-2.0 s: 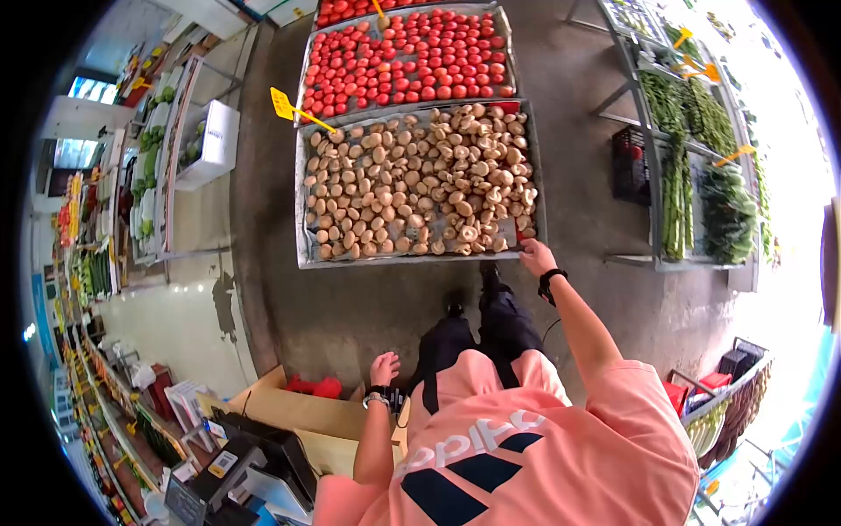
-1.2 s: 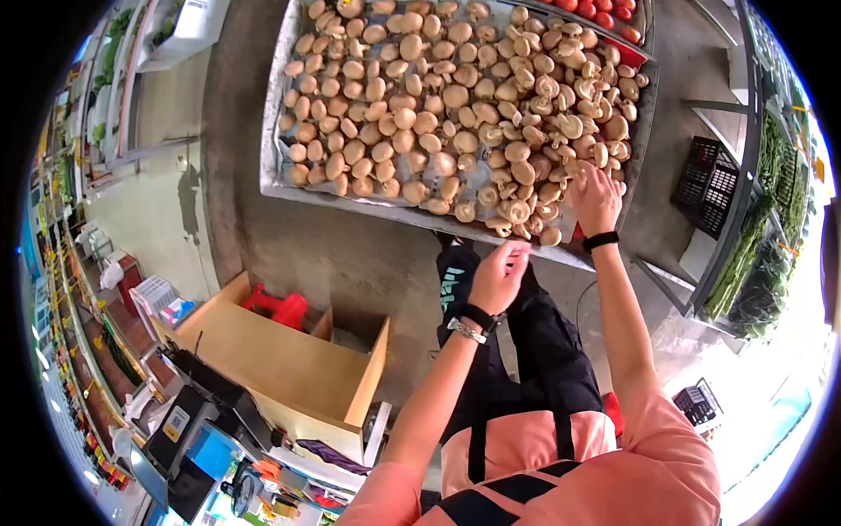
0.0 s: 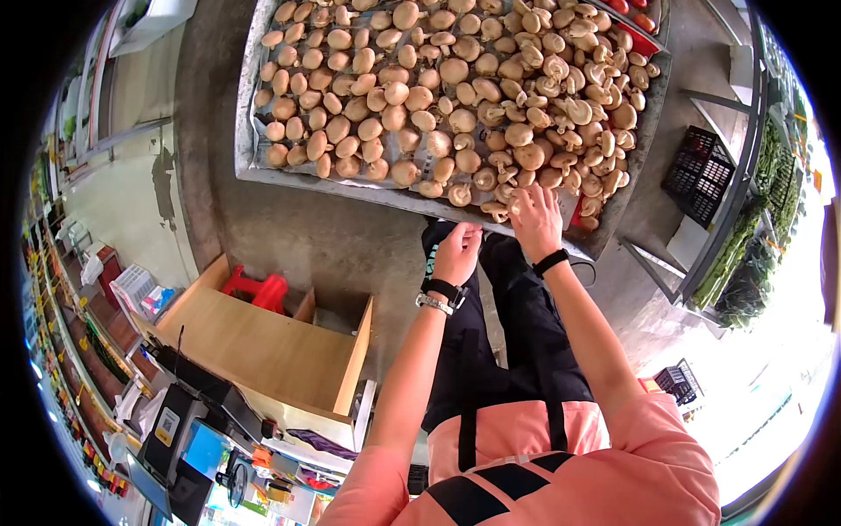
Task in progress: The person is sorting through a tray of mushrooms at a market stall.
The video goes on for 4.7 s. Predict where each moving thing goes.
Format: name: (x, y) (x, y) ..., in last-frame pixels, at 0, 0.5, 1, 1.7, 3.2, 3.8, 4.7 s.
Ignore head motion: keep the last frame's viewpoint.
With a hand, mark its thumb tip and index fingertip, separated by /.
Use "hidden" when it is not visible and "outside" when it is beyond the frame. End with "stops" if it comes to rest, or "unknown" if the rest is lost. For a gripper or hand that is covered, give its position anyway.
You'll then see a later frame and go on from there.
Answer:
brown mushroom: (518, 201) (566, 201) (567, 203) hidden hidden hidden hidden
left hand: (477, 234)/(477, 228) (473, 224)/(474, 220) (492, 221)/(487, 210) (503, 220)/(484, 202) (493, 217)/(487, 194) (499, 206)/(503, 190) (504, 210)/(500, 198)
right hand: (513, 216)/(519, 192) (560, 216)/(574, 196) (563, 219)/(572, 201) (550, 231)/(568, 215) (521, 228)/(530, 212) (525, 227)/(533, 208) (533, 231)/(542, 217)

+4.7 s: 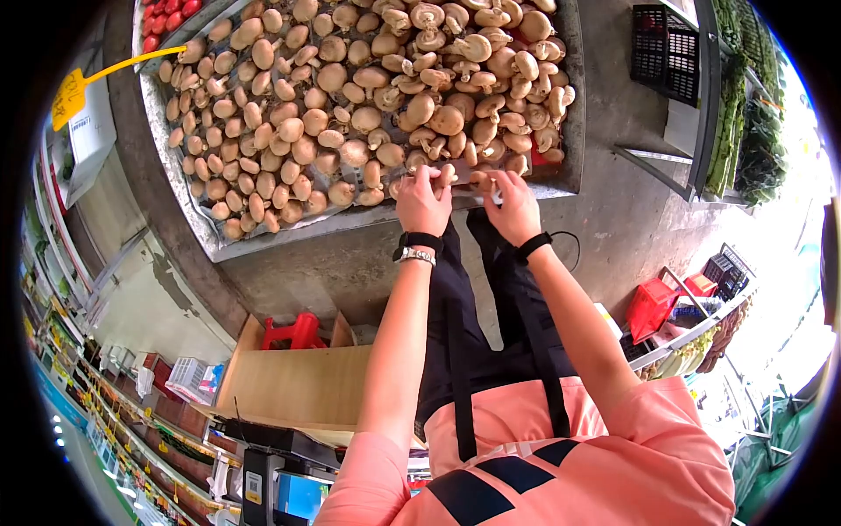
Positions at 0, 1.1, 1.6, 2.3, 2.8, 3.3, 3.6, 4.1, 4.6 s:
small tan mushroom: hidden (447, 167) (445, 169) (446, 169) (446, 169) (446, 169) (416, 161) (408, 159) (418, 142)
left hand: (449, 186)/(437, 177) (415, 174)/(399, 166) (418, 168)/(400, 168) (432, 165)/(415, 166) (426, 169)/(403, 170) (413, 196)/(398, 183) (411, 169)/(395, 155) (414, 166)/(402, 150) (416, 156)/(404, 130)
right hand: (487, 195)/(490, 177) (457, 179)/(457, 161) (451, 191)/(455, 159) (465, 192)/(459, 160) (464, 187)/(459, 162) (430, 150)/(429, 137) (433, 150)/(435, 145) (433, 161)/(424, 150) (420, 131)/(415, 102)

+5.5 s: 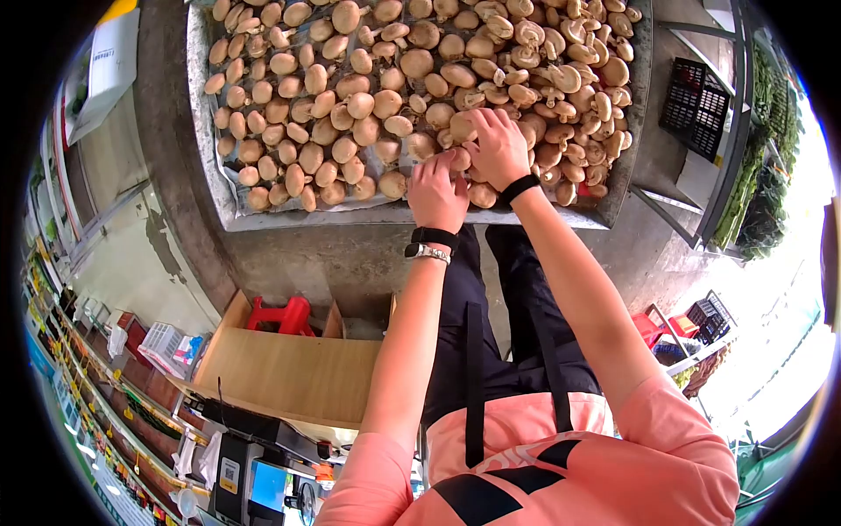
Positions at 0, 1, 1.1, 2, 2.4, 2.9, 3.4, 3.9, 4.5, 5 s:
small tan mushroom: (459, 159) (484, 152) (484, 152) (484, 152) (484, 152) (484, 152) (484, 152) (484, 152) hidden hidden
stemmed brown mushroom: hidden hidden hidden hidden hidden (571, 175) (564, 190) (556, 186) (538, 179) (536, 187)
left hand: (458, 176)/(453, 152) (468, 180)/(464, 161) (474, 181)/(470, 163) (497, 192)/(495, 173) (545, 201)/(542, 183) (542, 184)/(538, 180) (531, 183)/(528, 172) (537, 188)/(543, 174) (534, 195)/(535, 170) (539, 199)/(536, 176)
right hand: (468, 144)/(466, 117) (517, 153)/(528, 122) (516, 153)/(525, 123) (558, 149)/(576, 128) (570, 162)/(577, 144) (555, 195)/(566, 169) (560, 204)/(574, 183) (558, 200)/(561, 179) (556, 209)/(550, 192) (557, 202)/(570, 182)

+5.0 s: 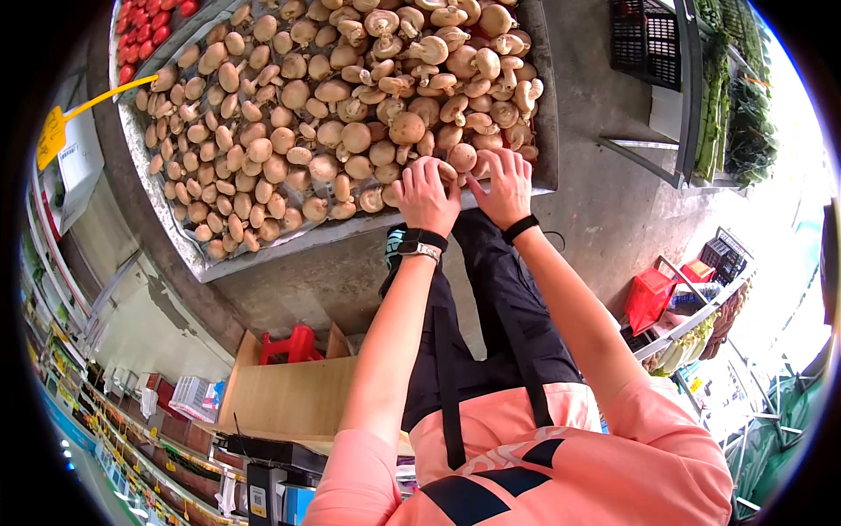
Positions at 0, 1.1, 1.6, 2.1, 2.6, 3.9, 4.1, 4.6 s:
small pale mushroom: hidden (520, 135) (515, 138) (508, 146) (528, 175) (515, 177) stops
left hand: (452, 182)/(438, 160) (465, 179)/(459, 151) (476, 181)/(475, 165) (499, 187)/(480, 179) (508, 186)/(485, 172) (460, 212)/(457, 205) (450, 215)/(448, 208) (461, 208)/(458, 193)
right hand: (474, 180)/(479, 154) (520, 146)/(537, 125) (510, 147)/(525, 134) (504, 161)/(516, 137) (530, 185)/(527, 166) (508, 131)/(509, 109) (513, 129)/(509, 112) (509, 141)/(504, 125)

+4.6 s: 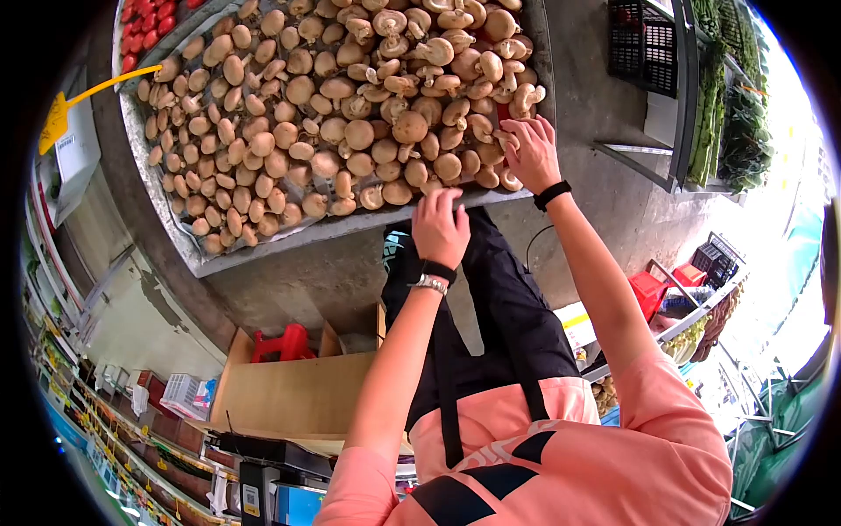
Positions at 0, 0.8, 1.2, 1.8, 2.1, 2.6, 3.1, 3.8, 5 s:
left hand: (461, 207)/(458, 192) (489, 191)/(490, 159) (490, 193)/(486, 160) (491, 194)/(489, 157) (491, 196)/(488, 161) (491, 195)/(488, 157) (503, 183)/(509, 140) (495, 205)/(493, 167) (405, 239)/(401, 231)
right hand: (509, 143)/(504, 127) (508, 165)/(506, 142) (513, 155)/(505, 136) (510, 151)/(502, 128) (487, 137)/(493, 120) (498, 143)/(495, 122) (531, 125)/(537, 108) (515, 126)/(529, 103) (419, 133)/(408, 101)

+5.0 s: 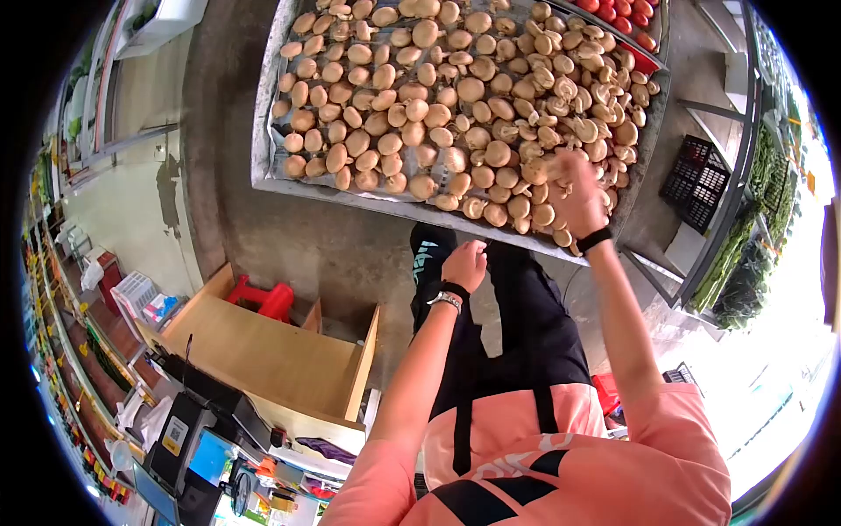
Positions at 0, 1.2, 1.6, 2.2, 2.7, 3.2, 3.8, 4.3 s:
left hand: (482, 255)/(481, 247) (429, 203)/(420, 179) (423, 196)/(417, 175) (446, 188)/(445, 166) (453, 182)/(440, 164) (469, 194)/(467, 180) (474, 205)/(468, 184) (475, 200)/(467, 184)
right hand: (553, 181)/(561, 154) (445, 185)/(441, 163) (444, 189)/(437, 167) (569, 165)/(587, 155) (562, 172)/(581, 165) (496, 209)/(512, 193) (475, 210)/(496, 183) (477, 209)/(499, 184)

